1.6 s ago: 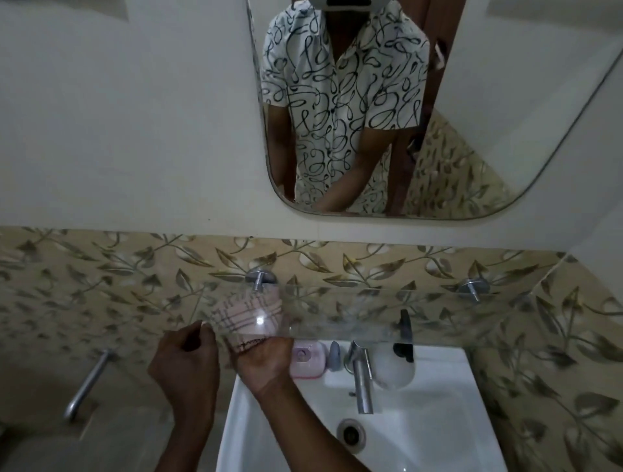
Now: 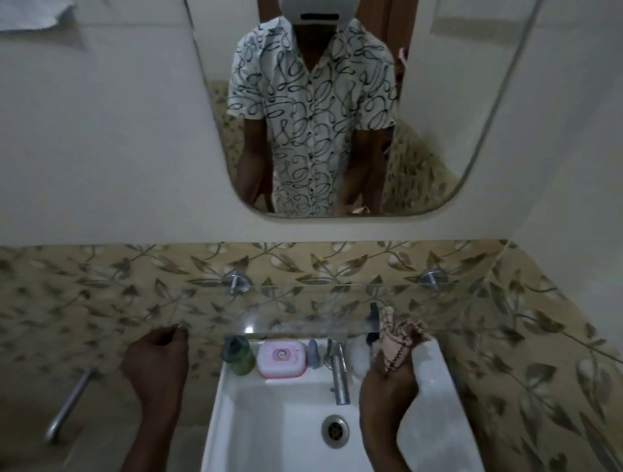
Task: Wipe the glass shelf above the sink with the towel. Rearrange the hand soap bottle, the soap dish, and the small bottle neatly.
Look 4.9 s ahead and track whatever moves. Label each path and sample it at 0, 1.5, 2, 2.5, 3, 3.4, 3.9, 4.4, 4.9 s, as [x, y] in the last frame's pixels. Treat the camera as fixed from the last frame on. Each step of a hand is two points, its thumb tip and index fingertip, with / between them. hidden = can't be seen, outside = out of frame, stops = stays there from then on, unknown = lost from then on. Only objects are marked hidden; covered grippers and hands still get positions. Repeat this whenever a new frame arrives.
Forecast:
pink plaid towel: [399, 339] hidden hidden [407, 357] [414, 358] stops
green hand soap pump bottle: [238, 355] [238, 355] [238, 355] [238, 355] [238, 355] [239, 352] [260, 375] [301, 284] [298, 275]

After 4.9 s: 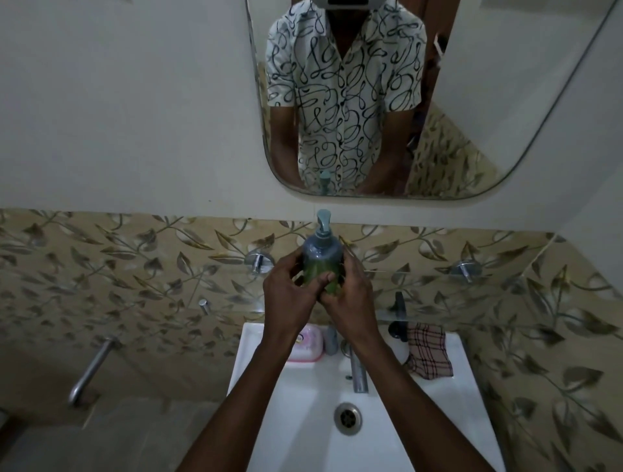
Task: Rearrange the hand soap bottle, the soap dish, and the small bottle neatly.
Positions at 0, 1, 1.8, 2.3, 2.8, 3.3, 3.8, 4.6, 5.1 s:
pink and white soap dish: [305, 344] [305, 344] [308, 364] [385, 285] [375, 283] stops
small blue-grey bottle: [331, 341] [331, 341] [331, 341] [331, 341] [331, 341] [331, 341] [333, 331] [431, 322] [430, 267]
left hand: [330, 276]/[309, 248] [275, 354]/[275, 349] [291, 374]/[281, 363] [364, 301]/[357, 285] [358, 310]/[349, 284] [304, 352]/[311, 331] [300, 378]/[302, 355] [402, 345]/[404, 331] [323, 334]/[323, 310]
right hand: [311, 283]/[334, 246] [321, 367]/[323, 347] [322, 388]/[342, 369] [405, 301]/[421, 280] [394, 296]/[411, 277] [349, 368]/[349, 355] [324, 342]/[323, 343] [424, 333]/[444, 318] [430, 277]/[438, 251]

